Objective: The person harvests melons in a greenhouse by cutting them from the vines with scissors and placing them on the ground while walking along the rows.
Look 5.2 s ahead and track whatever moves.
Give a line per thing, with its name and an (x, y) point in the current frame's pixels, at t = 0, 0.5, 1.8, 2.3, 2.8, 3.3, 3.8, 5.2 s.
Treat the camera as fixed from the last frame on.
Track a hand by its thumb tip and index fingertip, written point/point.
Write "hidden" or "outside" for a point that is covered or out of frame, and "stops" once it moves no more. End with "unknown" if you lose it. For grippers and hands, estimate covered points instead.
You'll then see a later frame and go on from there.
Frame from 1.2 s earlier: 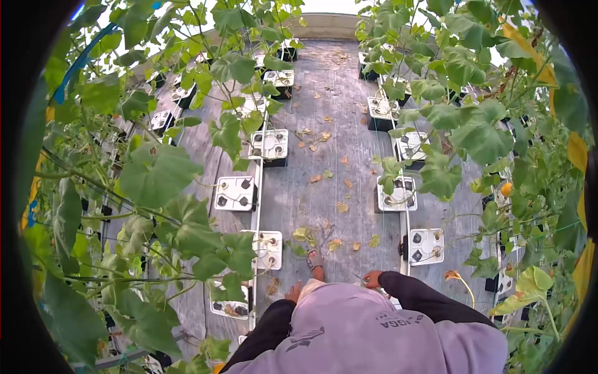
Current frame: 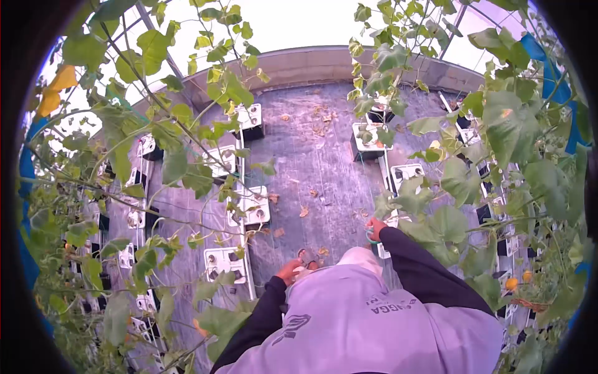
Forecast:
green-handled scissors: (371, 234) (347, 139) (410, 44) (415, 64) (427, 81) (436, 95) (464, 81) hidden
left hand: (301, 260)/(306, 263) (300, 155)/(297, 159) (347, 40)/(348, 42) (383, 49)/(385, 52) (408, 54)/(407, 55) (465, 47)/(469, 48) (479, 24)/(480, 22) (481, 25)/(481, 24)
right hand: (367, 237)/(370, 226) (348, 142)/(348, 136) (408, 43)/(410, 45) (415, 63)/(416, 65) (397, 63)/(394, 61) (435, 92)/(434, 95) (464, 79)/(466, 83) (430, 82)/(430, 86)

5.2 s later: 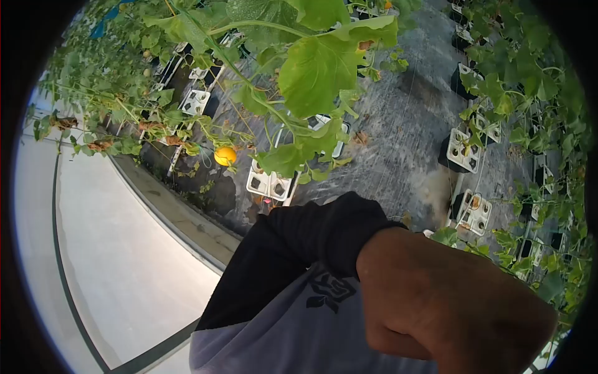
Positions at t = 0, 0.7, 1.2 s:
green-handled scissors: hidden (445, 170) (438, 65)
left hand: (466, 357)/outside (386, 126)/(389, 132) (410, 74)/(412, 77)
right hand: (407, 242)/(414, 234) (443, 174)/(449, 172) (440, 68)/(442, 65)

